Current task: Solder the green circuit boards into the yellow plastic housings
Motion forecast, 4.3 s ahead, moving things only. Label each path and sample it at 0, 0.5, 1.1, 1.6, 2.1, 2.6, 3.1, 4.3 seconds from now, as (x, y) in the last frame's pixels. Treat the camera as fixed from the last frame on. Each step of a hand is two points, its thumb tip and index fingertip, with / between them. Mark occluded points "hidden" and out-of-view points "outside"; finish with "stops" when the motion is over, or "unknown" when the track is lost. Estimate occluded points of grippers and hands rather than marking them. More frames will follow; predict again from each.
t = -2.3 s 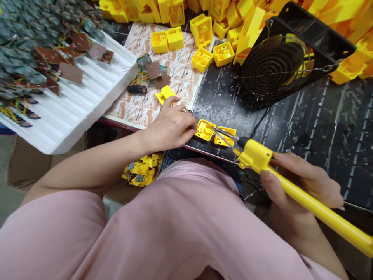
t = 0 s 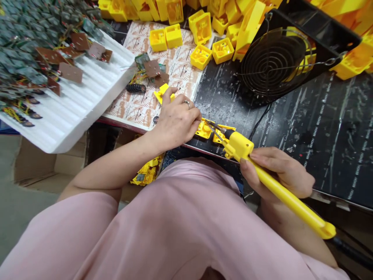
yellow soldering gun: (242, 149) (238, 150) (278, 141) (261, 130) (248, 117) (242, 116) (246, 120) (224, 116)
yellow plastic housing: (203, 129) (203, 129) (203, 129) (185, 139) hidden hidden hidden hidden
yellow plastic housing: (223, 135) (223, 135) (223, 135) (223, 135) (218, 133) (217, 132) (219, 133) (210, 134)
yellow plastic housing: (163, 93) (163, 93) (163, 93) (163, 93) (179, 108) (193, 122) (198, 127) (202, 129)
wired green and brown circuit boards: (154, 71) (154, 71) (154, 71) (154, 71) (154, 71) (154, 71) (154, 71) (162, 82)
left hand: (198, 117)/(196, 121) (199, 120)/(203, 121) (190, 100)/(189, 91) (178, 147)/(188, 134) unknown
right hand: (239, 158)/(247, 158) (239, 158)/(246, 164) (273, 164)/(305, 136) (233, 144)/(232, 138) (217, 141)/(220, 128) (215, 141)/(220, 127) (218, 141)/(223, 125) (204, 137)/(203, 125)

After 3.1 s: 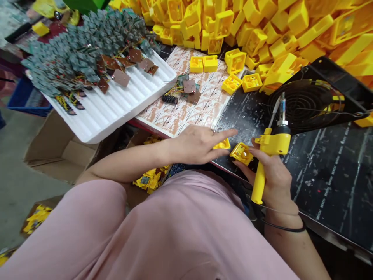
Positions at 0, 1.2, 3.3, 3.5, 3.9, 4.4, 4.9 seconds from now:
yellow soldering gun: (271, 146) (250, 139) (294, 181) (263, 182) (252, 178) (263, 180) (276, 174)
wired green and brown circuit boards: (190, 88) (200, 100) hidden hidden hidden hidden hidden
left hand: (220, 148)/(232, 126) (206, 102)/(210, 100) (214, 141)/(212, 144) (213, 142)/(210, 145) (213, 141)/(210, 144) (216, 140)/(210, 145) (217, 139)/(215, 140)
right hand: (237, 159)/(249, 147) (225, 154)/(229, 143) (284, 185)/(318, 172) (258, 189)/(271, 192) (249, 189)/(259, 193) (267, 191)/(270, 198) (267, 183)/(305, 174)

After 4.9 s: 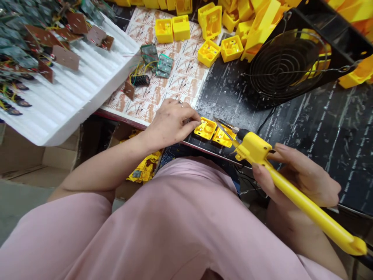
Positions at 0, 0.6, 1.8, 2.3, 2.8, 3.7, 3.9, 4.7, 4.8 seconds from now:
yellow soldering gun: (256, 151) (238, 151) (262, 124) (249, 112) hidden hidden (289, 141) (233, 145) (247, 146)
yellow plastic housing: (224, 136) (224, 136) (224, 136) (224, 136) (224, 136) (224, 136) (205, 125) stops
left hand: (197, 121)/(196, 123) (198, 119)/(195, 123) (139, 77)/(138, 79) (155, 89)/(161, 89) (165, 103)/(168, 96) (165, 102)/(170, 105) (192, 113)/(193, 116) (199, 116)/(197, 117) (198, 116)/(196, 117)
right hand: (249, 160)/(282, 147) (234, 162)/(243, 167) (234, 146)/(240, 139) (211, 138)/(219, 124) unknown

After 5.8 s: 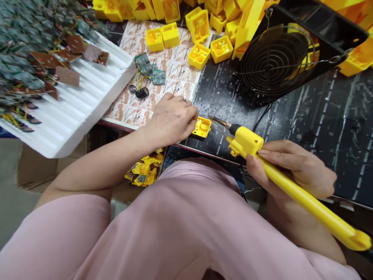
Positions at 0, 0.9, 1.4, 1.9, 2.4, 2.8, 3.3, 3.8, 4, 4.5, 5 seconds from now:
yellow soldering gun: (248, 144) (244, 156) (230, 153) (262, 144) (294, 132) (265, 107) (232, 80) (216, 90) (234, 97) (253, 120) (264, 129)
yellow plastic housing: (199, 56) (199, 56) (199, 56) (199, 56) (199, 56) (202, 90) (201, 95) (206, 113) (204, 120) stops
wired green circuit board: (143, 64) (143, 64) (143, 64) (143, 64) (143, 64) (143, 64) (142, 62) (170, 63) (164, 92) (175, 100) hidden
left hand: (193, 117)/(190, 119) (190, 127)/(188, 131) (192, 127)/(188, 131) (192, 127)/(189, 131) (201, 70)/(194, 58) (206, 94)/(201, 76) (148, 48)/(140, 54) (161, 88)/(162, 102) (158, 83)/(183, 73) (183, 83)/(182, 88) (189, 117)/(190, 122)
right hand: (244, 154)/(251, 153) (244, 168)/(248, 165) (230, 170)/(238, 174) (255, 152)/(280, 135) (284, 152)/(324, 125) unknown

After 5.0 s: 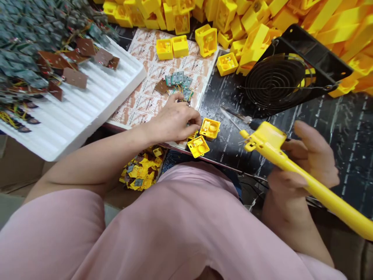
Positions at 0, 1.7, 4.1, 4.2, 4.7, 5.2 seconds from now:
yellow soldering gun: (269, 142) (254, 150) (265, 111) (266, 111) (225, 83) (286, 136)
yellow plastic housing: (227, 64) (227, 64) (227, 64) (227, 64) (215, 107) (215, 119)
wired green circuit board: (178, 80) (178, 80) hidden hidden (179, 112) (170, 92)
left hand: (195, 125)/(195, 129) (200, 126)/(198, 130) (197, 92)/(192, 91) (197, 92)/(192, 92) (192, 107)/(190, 109) (205, 117)/(204, 119)
right hand: (282, 170)/(287, 123) (248, 162)/(277, 147) unknown

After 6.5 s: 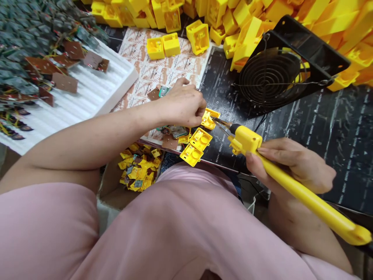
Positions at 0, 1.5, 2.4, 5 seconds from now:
yellow soldering gun: (248, 142) (239, 134) (277, 134) (254, 136)
wired green circuit board: (164, 92) (165, 91) (184, 105) hidden
left hand: (199, 117)/(196, 119) (203, 112)/(201, 115) (208, 82)/(206, 77) (194, 111)/(195, 113)
right hand: (245, 151)/(252, 155) (236, 141)/(249, 148) (266, 146)/(303, 130) (247, 145)/(260, 131)

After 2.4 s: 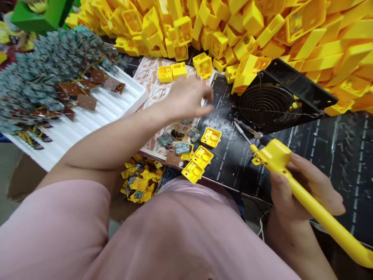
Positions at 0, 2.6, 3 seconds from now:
yellow soldering gun: (275, 158) (253, 157) (240, 154)
left hand: (210, 104)/(209, 98) (197, 129)/(198, 130) (199, 129)/(198, 130)
right hand: (266, 169)/(299, 157) (247, 165)/(259, 153) (236, 163)/(247, 168)

